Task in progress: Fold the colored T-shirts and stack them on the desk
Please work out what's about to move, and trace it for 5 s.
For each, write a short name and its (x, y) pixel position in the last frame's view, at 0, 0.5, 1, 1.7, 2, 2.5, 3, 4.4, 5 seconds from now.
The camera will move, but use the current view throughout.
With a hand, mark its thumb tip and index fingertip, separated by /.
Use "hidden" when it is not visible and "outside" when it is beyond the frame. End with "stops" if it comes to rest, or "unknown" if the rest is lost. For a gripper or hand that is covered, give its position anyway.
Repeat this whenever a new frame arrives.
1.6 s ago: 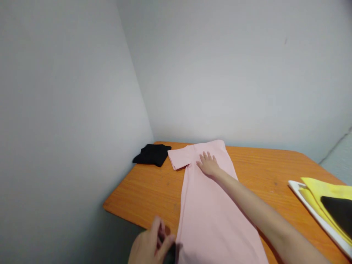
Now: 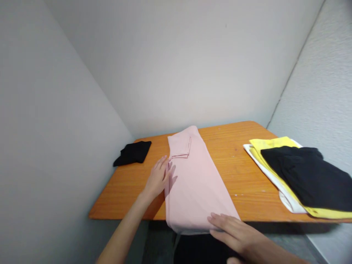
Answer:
pink T-shirt: (195, 183) (196, 186) (199, 212) (197, 197) (197, 200) (186, 203) (196, 196) (200, 190) (191, 175)
left hand: (170, 172)/(170, 162) (179, 236)/(178, 223) outside (181, 252)/(180, 249) outside (161, 252)/(164, 246) (169, 236)/(174, 231) unknown
right hand: (230, 261)/(210, 234) (240, 239)/(231, 229) outside (170, 176)/(168, 178) (168, 169)/(168, 170) (175, 167)/(174, 160) (184, 153)/(183, 146) (233, 174)/(216, 179) (218, 185)/(225, 187)

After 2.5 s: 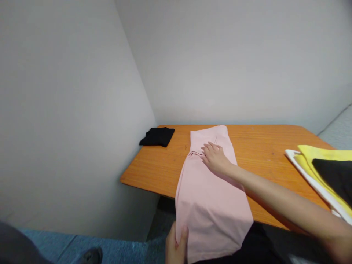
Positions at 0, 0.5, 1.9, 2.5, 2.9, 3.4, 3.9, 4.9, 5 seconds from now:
pink T-shirt: (210, 192) (221, 188) (242, 182) (220, 166) (218, 168) (215, 167) (231, 171) (322, 126) (322, 126)
left hand: (184, 226)/(183, 223) (192, 215)/(194, 214) unknown
right hand: (201, 157)/(200, 149) (210, 145)/(209, 139) (283, 174)/(255, 176) (248, 184)/(254, 189) (249, 188)/(254, 192) (251, 185)/(259, 195) (268, 189)/(272, 200) unknown

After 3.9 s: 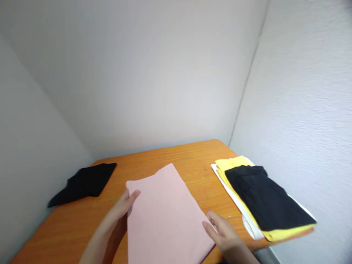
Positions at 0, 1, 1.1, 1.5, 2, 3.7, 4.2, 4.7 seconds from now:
pink T-shirt: (165, 216) (188, 184) stops
black T-shirt with white logo: (87, 183) (87, 183) (87, 183) (87, 179) (144, 211) (120, 250) outside outside
left hand: (141, 189)/(141, 189) (180, 172)/(176, 165) (147, 174)/(143, 168) (105, 186)/(101, 182) (103, 237)/(120, 218) (177, 200)/(175, 198) (157, 235)/(155, 231) outside

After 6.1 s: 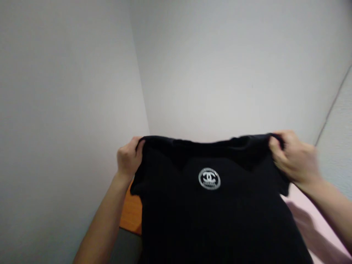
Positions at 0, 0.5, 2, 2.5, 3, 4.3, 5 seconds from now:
black T-shirt with white logo: (212, 213) (195, 211) (191, 203) (178, 207) (183, 204) (187, 189) (184, 202)
left hand: (142, 143)/(141, 141) (176, 181)/(174, 175) (213, 224)/(206, 217) (147, 235)/(147, 232) (153, 210)/(152, 214) (181, 164)/(180, 164) (174, 174)/(178, 168)
right hand: (256, 137)/(259, 133) (213, 182)/(214, 175) (216, 150)/(216, 151) (166, 161)/(168, 162) (172, 175)/(180, 168) (165, 187)/(173, 179) (190, 263)/(174, 246)

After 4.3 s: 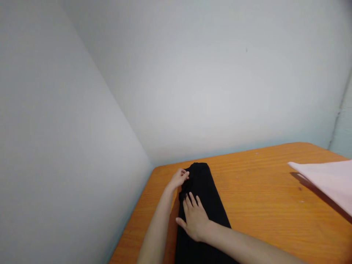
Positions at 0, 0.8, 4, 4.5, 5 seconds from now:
pink T-shirt: (331, 180) (331, 180) outside outside (225, 215)
black T-shirt with white logo: (205, 209) (209, 252) outside outside (209, 252)
stack of folded shirts (white, yellow, black): hidden hidden outside outside (246, 211)
left hand: (189, 175)/(187, 174) (183, 198)/(185, 186) unknown
right hand: (176, 217)/(183, 199) outside outside outside outside

